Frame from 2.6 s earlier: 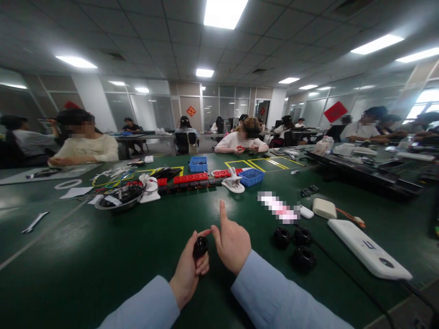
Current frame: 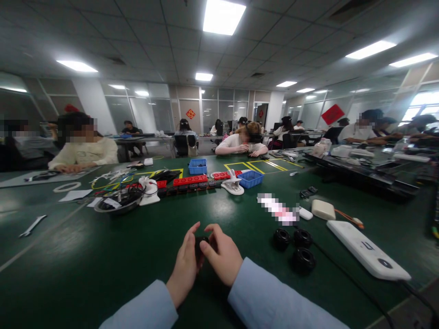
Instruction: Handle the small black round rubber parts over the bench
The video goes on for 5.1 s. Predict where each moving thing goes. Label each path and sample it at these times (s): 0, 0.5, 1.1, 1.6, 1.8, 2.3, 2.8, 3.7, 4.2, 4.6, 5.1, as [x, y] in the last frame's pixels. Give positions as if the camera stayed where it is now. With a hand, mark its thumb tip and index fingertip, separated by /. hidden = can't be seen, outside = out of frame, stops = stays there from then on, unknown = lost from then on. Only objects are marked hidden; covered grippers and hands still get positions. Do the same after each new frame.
small black round rubber part: [204, 245] [199, 244] [201, 247] [202, 246] [202, 244] [201, 245] [198, 244] [203, 249] [199, 251] stops
left hand: [195, 231]/[201, 227] [194, 230]/[201, 231] [198, 232]/[202, 231] [197, 234]/[200, 230] [197, 232]/[200, 230] [197, 235]/[199, 229] [199, 238]/[198, 228] [201, 241]/[205, 234] [194, 241]/[199, 235] [196, 239]/[203, 239] [198, 245]/[199, 235]
right hand: [200, 244]/[202, 234] [200, 258]/[195, 233] [201, 252]/[201, 231] [204, 244]/[206, 247] [202, 249]/[202, 242] [202, 244]/[207, 250] [203, 242]/[208, 250] [204, 241]/[204, 248] [201, 253]/[202, 240] [201, 258]/[191, 242] [200, 250]/[202, 252]

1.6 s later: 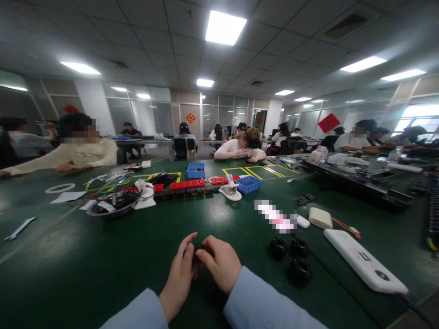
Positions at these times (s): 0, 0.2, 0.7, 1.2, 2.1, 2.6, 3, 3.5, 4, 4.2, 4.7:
small black round rubber part: [198, 253] [197, 251] [196, 253] [193, 251] [198, 256] [194, 258] [193, 258] [192, 257] [192, 256] [194, 257] [201, 267]
left hand: [193, 241]/[196, 236] [193, 239]/[196, 236] [193, 242]/[195, 235] [194, 245]/[194, 234] [197, 248]/[201, 240] [189, 247]/[195, 242] [191, 246]/[198, 246] [193, 253]/[195, 242] [190, 250]/[194, 242] [196, 257]/[198, 243] [207, 280]/[206, 272]
right hand: [199, 251]/[202, 255] [197, 256]/[198, 249] [198, 251]/[203, 258] [198, 249]/[203, 258] [199, 248]/[199, 256] [196, 261]/[198, 247] [196, 266]/[187, 249] [195, 258]/[198, 259] [195, 264]/[195, 239] [196, 253]/[200, 258] [195, 266]/[197, 260]

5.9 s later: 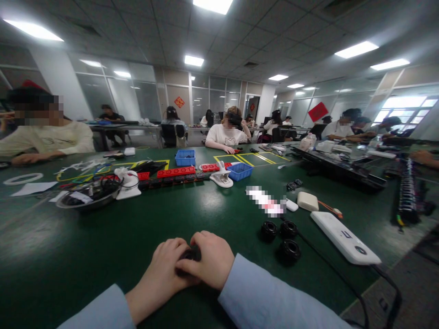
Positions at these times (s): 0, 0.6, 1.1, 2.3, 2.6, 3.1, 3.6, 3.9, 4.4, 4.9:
small black round rubber part: [190, 257] [187, 259] [183, 262] [188, 261] [185, 262] [191, 257] [189, 259] [189, 262] [185, 261] [189, 258]
right hand: [178, 264]/[191, 249] [185, 263]/[185, 253] [195, 262]/[178, 273] [194, 266]/[179, 261] [202, 267]/[182, 280] [185, 264]/[193, 245] [193, 264]/[185, 256] [199, 267]/[181, 261] [201, 262]/[181, 268] [186, 261]/[190, 255]

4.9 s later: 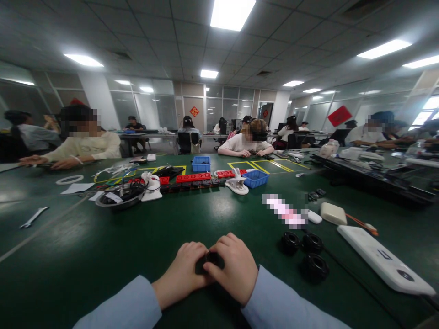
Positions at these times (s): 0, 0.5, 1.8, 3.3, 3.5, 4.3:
right hand: [206, 265]/[210, 259] [209, 265]/[208, 260] [206, 265]/[209, 245] [219, 274]/[204, 273] [209, 267]/[207, 254] [212, 267]/[201, 260]

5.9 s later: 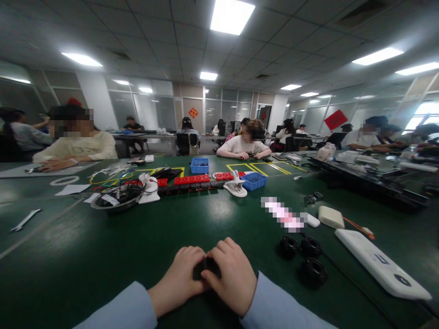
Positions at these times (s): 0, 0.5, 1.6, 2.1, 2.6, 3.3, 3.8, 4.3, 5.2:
right hand: [205, 272]/[208, 264] [214, 275]/[201, 267] [206, 270]/[211, 262] [214, 270]/[203, 264] [214, 253]/[209, 241] [203, 270]/[209, 263] [213, 272]/[203, 260] [214, 275]/[194, 271] [202, 270]/[215, 260]

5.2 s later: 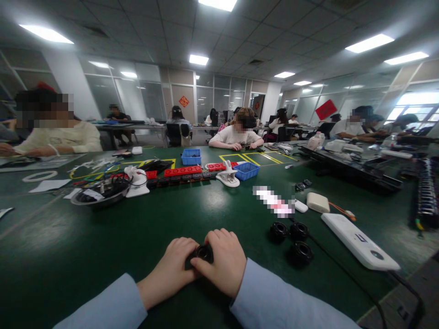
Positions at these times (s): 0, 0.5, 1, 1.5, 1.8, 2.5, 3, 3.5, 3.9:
small black round rubber part: [201, 255] [198, 258] [199, 258] [200, 257] [198, 256] [195, 261] [198, 258] [194, 261] [191, 261]
right hand: [193, 260]/[206, 250] [202, 263]/[196, 253] [203, 261]/[194, 249] [197, 256]/[201, 252] [199, 258]/[198, 253] [206, 267]/[191, 266] [193, 265]/[197, 250] [205, 264]/[191, 262] [203, 271]/[199, 280]

